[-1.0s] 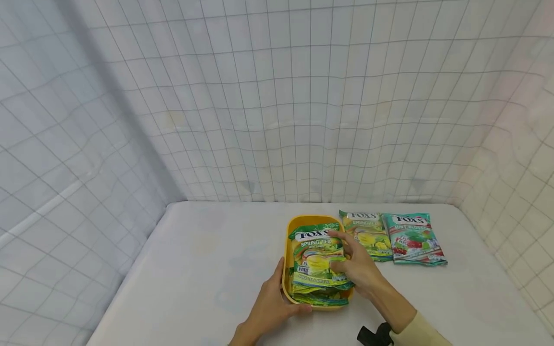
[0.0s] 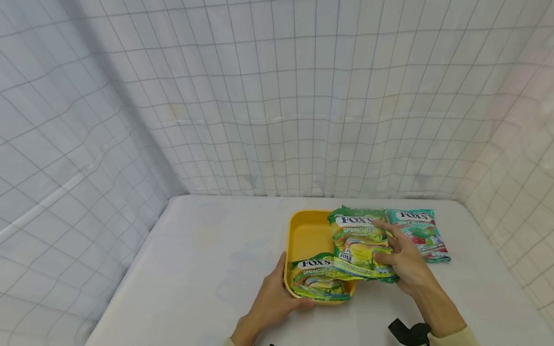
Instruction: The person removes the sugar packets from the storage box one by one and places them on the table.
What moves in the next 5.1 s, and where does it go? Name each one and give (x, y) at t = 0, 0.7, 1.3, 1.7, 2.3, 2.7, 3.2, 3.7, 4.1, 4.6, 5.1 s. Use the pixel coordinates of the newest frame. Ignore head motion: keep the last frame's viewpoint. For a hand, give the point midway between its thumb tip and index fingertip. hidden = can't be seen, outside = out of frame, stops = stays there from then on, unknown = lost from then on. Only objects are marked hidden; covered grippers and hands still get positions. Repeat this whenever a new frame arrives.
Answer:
green Fox's Spring Tea candy packet: (361, 245) (382, 246) (389, 255) (385, 260) (381, 263) (379, 264) (379, 266) stops
right hand: (363, 236) (384, 238) (389, 247) (386, 252) (381, 254) (380, 256) (378, 257) (377, 260) (380, 259) (380, 244) (370, 239)

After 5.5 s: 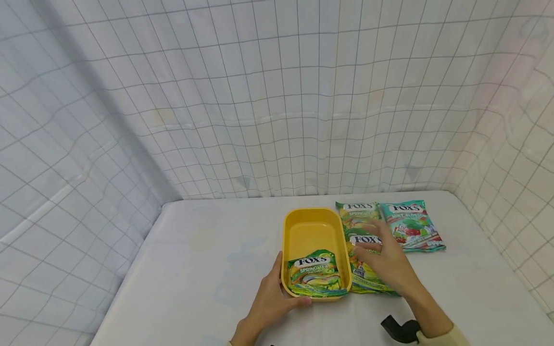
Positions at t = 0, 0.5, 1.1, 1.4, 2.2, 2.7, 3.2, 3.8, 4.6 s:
green Fox's Spring Tea candy packet: (315, 274) (315, 274) (315, 274) (315, 274) (313, 272) (313, 270) (312, 271) (312, 269) (313, 260)
right hand: (349, 231) (335, 234) (315, 244) (313, 248) (311, 250) (310, 253) (303, 257) (302, 257) (309, 245)

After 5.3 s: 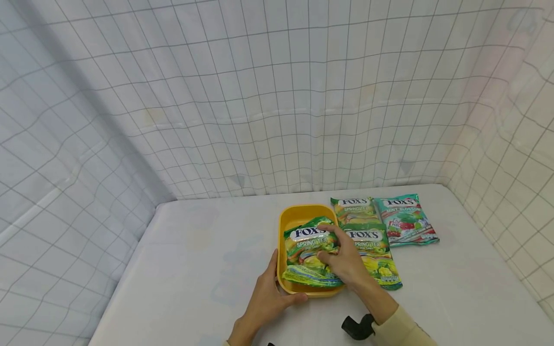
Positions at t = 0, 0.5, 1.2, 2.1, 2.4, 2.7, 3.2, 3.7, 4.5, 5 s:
green Fox's Spring Tea candy packet: (313, 254) (326, 251) (359, 247) (402, 248) (415, 248) (422, 249) (423, 252) (422, 256) stops
right hand: (309, 239) (321, 234) (355, 226) (398, 231) (411, 232) (417, 233) (418, 236) (415, 241) stops

